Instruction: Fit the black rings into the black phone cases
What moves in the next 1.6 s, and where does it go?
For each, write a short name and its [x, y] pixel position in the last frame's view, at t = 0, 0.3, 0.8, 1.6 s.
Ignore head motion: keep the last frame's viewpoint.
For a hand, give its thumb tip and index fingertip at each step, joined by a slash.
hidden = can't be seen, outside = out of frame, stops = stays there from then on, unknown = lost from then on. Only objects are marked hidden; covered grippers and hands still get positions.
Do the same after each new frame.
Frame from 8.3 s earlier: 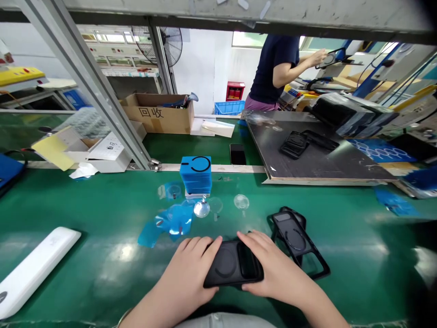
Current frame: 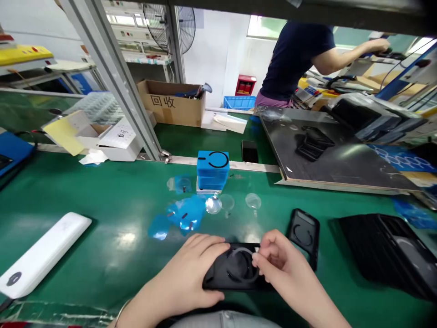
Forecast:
left hand: [217, 297]/[230, 249] [219, 300]/[226, 256] [218, 294]/[228, 256] [218, 293]/[227, 260]
right hand: [253, 251]/[263, 253] [246, 255]/[257, 258] [249, 254]/[244, 262] [254, 293]/[236, 281]

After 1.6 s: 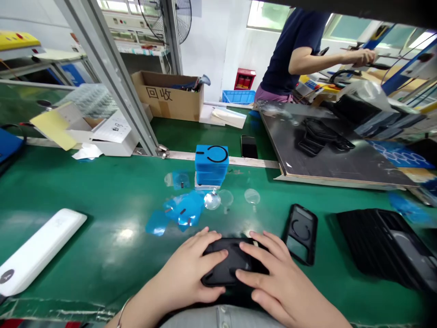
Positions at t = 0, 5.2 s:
left hand: [217, 287]/[226, 255] [214, 141]/[210, 150]

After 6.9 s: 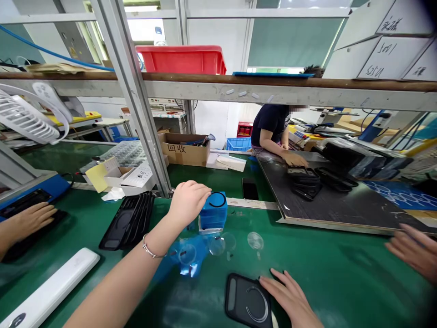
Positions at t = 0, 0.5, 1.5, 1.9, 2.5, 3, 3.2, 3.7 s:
black phone case: [253, 302] [253, 302] [253, 302] [253, 302] [242, 294] [242, 285] [242, 286] [247, 285]
black ring: [216, 200] [214, 196] [246, 254] [263, 284] [265, 309] [254, 309] stops
blue backing film: [214, 200] [211, 197] [236, 303] [203, 253] hidden hidden hidden hidden
left hand: [209, 192]/[212, 192] [210, 185]/[215, 187] [242, 288]/[236, 298] [207, 237]/[209, 243] outside/[242, 283] outside/[238, 292] outside/[240, 298] outside/[244, 300]
right hand: [263, 326]/[256, 278] [265, 326]/[257, 279] [249, 298]/[237, 300] [275, 290]/[271, 293] [272, 296]/[291, 311] [264, 298]/[276, 307] [263, 296]/[273, 304] [272, 297]/[266, 298]

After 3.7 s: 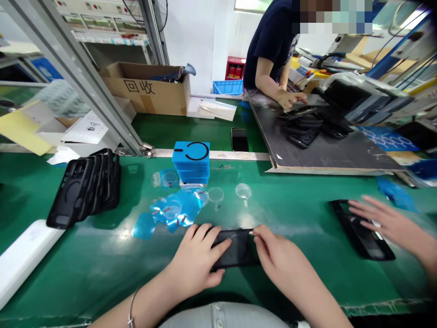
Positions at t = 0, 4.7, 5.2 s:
black phone case: [236, 248] [240, 256] [240, 256]
clear round film: hidden [150, 156] [130, 229]
left hand: [224, 273]/[231, 242] [154, 155]/[151, 160] [172, 140]/[175, 143]

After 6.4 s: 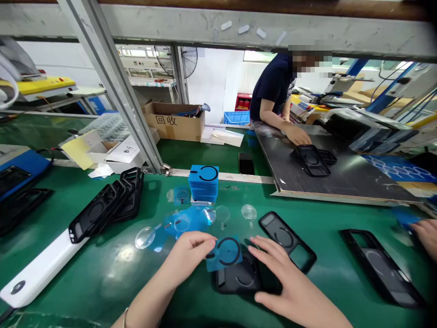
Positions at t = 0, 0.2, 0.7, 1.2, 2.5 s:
black phone case: [246, 275] [246, 275] [246, 275] [246, 275] [240, 262]
black ring: [229, 251] [241, 259] [239, 268] [258, 259] [247, 267]
blue backing film: [224, 253] [235, 261] [231, 271] [199, 225] hidden
left hand: [217, 240]/[215, 252] [231, 248]/[230, 256] [244, 252]/[235, 263] [201, 212]/[204, 216] [232, 299]/[238, 264]
right hand: [259, 291]/[246, 250] [248, 261]/[240, 243] [247, 265]/[235, 262] [273, 264]/[272, 271] [255, 257]/[262, 264]

